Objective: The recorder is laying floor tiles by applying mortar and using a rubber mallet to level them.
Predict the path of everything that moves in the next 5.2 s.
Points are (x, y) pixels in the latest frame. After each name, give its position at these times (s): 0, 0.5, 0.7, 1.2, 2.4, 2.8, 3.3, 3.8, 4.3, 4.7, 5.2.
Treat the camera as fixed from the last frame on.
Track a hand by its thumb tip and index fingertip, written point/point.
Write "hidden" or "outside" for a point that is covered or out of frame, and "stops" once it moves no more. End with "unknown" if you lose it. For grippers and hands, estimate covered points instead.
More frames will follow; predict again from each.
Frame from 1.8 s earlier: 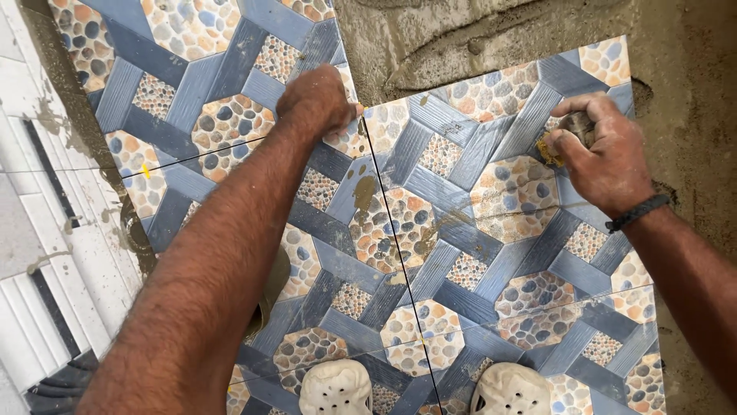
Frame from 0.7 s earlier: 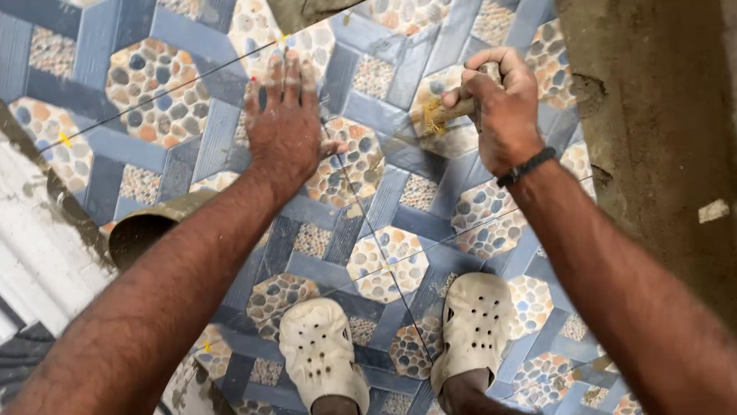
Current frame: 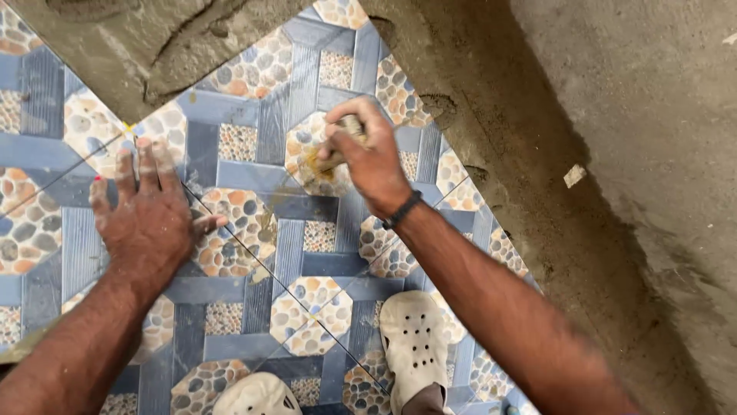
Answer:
small hammer with yellow-wrapped handle: (336, 144) (355, 136) (360, 120) (299, 257) (267, 251) (225, 196) (203, 182) (259, 232) (278, 290) (282, 212) (348, 90)
left hand: (222, 215)/(158, 145) (222, 226)/(155, 153) (218, 225)/(148, 155) (213, 227)/(139, 156) (217, 237)/(145, 165) (220, 241)/(147, 167) (217, 237)/(152, 166) (215, 241)/(140, 168) (216, 238)/(138, 163) (214, 238)/(133, 163) (209, 234)/(133, 158)
right hand: (325, 136)/(328, 131) (345, 120)/(348, 118) (354, 110)/(355, 96) (287, 258)/(287, 257) (250, 262)/(248, 254) (209, 206)/(210, 198) (191, 189)/(195, 183) (241, 242)/(242, 235) (265, 291)/(265, 286) (268, 214)/(267, 211) (341, 79)/(339, 68)

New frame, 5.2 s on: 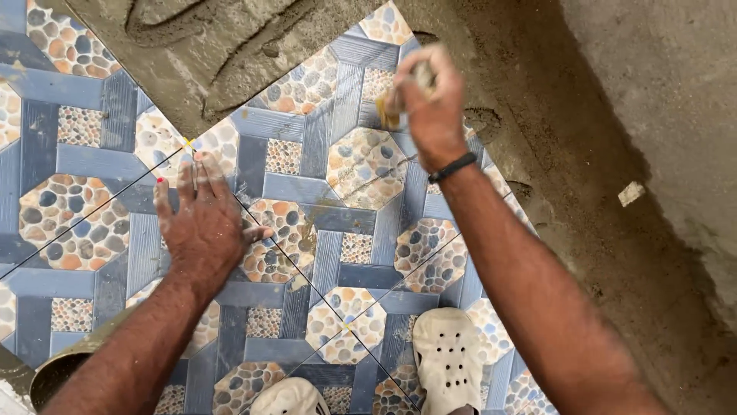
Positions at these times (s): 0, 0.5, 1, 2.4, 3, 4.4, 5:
small hammer with yellow-wrapped handle: (408, 92) (377, 118) (277, 181) (546, 257) (549, 227) (548, 157) (608, 172)
left hand: (273, 234)/(211, 164) (268, 241)/(211, 170) (271, 232)/(211, 160) (476, 257)/(476, 196) (480, 259)/(479, 197) (476, 240)/(470, 181) (472, 236)/(467, 182)
right hand: (401, 82)/(400, 70) (371, 111)/(370, 103) (261, 179)/(264, 170) (541, 256)/(540, 254) (540, 221)/(541, 220) (573, 125)/(594, 120) (615, 156)/(640, 139)

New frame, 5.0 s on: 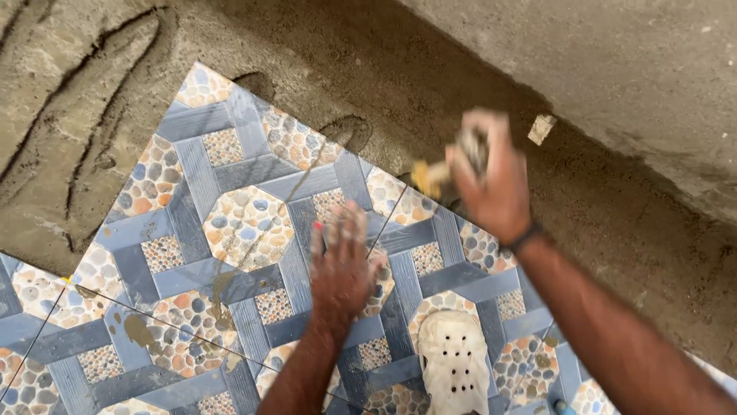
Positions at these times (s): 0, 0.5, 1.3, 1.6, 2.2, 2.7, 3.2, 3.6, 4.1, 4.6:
small hammer with yellow-wrapped handle: (451, 163) (427, 195) (508, 250) (537, 242) (427, 248) (265, 208) (267, 229) (241, 288) (206, 317) outside
left hand: (388, 260)/(360, 215) (405, 276)/(376, 227) (409, 272)/(376, 225) (406, 274)/(375, 226) (377, 270)/(339, 219) (213, 331)/(143, 293) (211, 345)/(143, 299) (211, 344)/(138, 295) (217, 300)/(173, 275) (159, 253)/(159, 255)
right hand: (449, 147)/(461, 126) (414, 201)/(416, 197) (482, 247)/(484, 243) (515, 234)/(519, 228) (423, 241)/(424, 234) (326, 154)/(320, 146) (325, 208)/(323, 203) (288, 277)/(288, 281) (272, 303)/(266, 299) (84, 224)/(81, 223)

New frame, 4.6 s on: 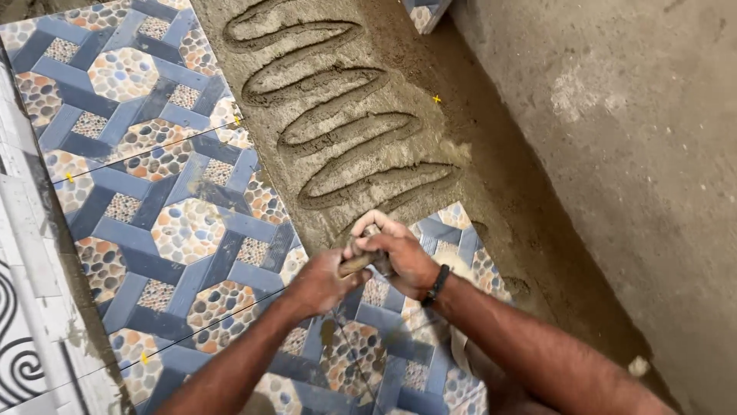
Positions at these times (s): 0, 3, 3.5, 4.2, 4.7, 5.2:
small hammer with yellow-wrapped handle: (364, 256) (198, 240) stops
blue pebble-patterned floor tile: (426, 13) (321, 38) (318, 137) (359, 149) (343, 169) (318, 157)
left hand: (372, 284)/(362, 283) (247, 135)/(245, 144) (277, 208)/(241, 204) (317, 328)/(336, 357) (265, 189)/(250, 207) (277, 210)/(268, 219)
right hand: (361, 242)/(358, 240) (453, 75)/(456, 80) (412, 144)/(423, 160) (444, 120)/(443, 132) (427, 128)/(425, 142) (420, 142)/(439, 161)

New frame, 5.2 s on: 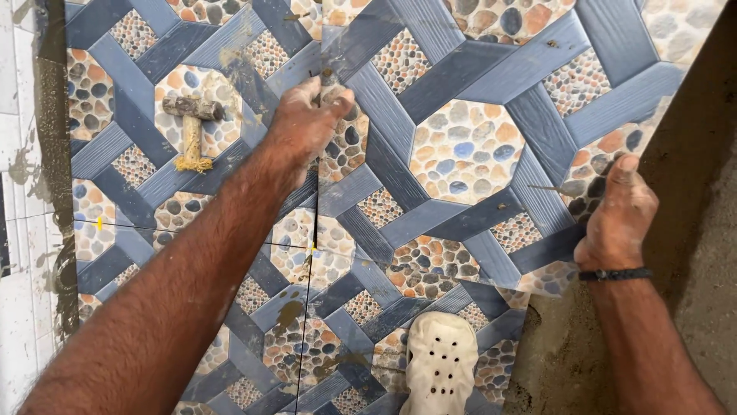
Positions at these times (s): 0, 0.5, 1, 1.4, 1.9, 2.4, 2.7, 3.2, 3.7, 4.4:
left hand: (351, 97)/(335, 86) (357, 99)/(337, 92) (352, 110)/(339, 95) (341, 151)/(339, 67) (333, 160)/(347, 76) (333, 156)/(341, 69) (325, 158)/(339, 67) (330, 159)/(339, 68) (327, 156)/(337, 70) (322, 146)/(333, 59)
right hand: (631, 157)/(616, 191) (619, 153)/(594, 163) (606, 153)/(583, 168) (600, 153)/(581, 183) (591, 155)/(569, 169) (559, 163)/(583, 199) (555, 160)/(581, 200) (581, 156)/(571, 187) (580, 153)/(580, 193) (546, 158)/(574, 199)

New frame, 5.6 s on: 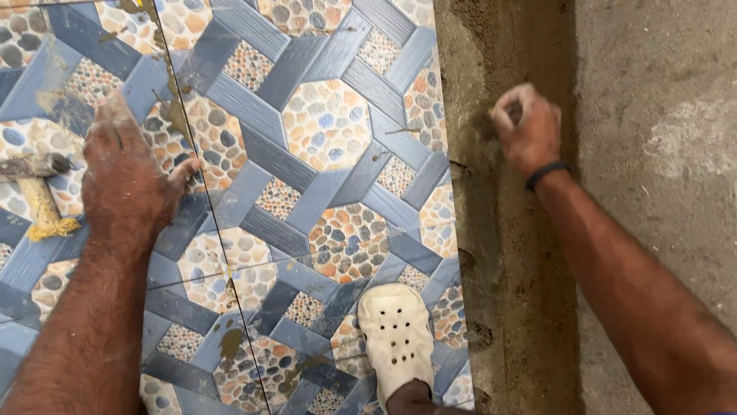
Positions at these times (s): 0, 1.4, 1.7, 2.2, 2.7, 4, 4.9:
small hammer with yellow-wrapped handle: (35, 187) (35, 187) outside (237, 147) (342, 50) (288, 35) (292, 26)
left hand: (204, 172)/(115, 98) (74, 203)/(67, 218) (101, 169)/(31, 172) (280, 157)/(278, 152) (226, 157)/(121, 117) outside outside
right hand: (503, 111)/(503, 109) (465, 195)/(476, 186) (453, 202)/(464, 192) (370, 129)/(356, 128) (355, 20)/(351, 10) (311, 73)/(306, 63) (309, 78)/(306, 70)

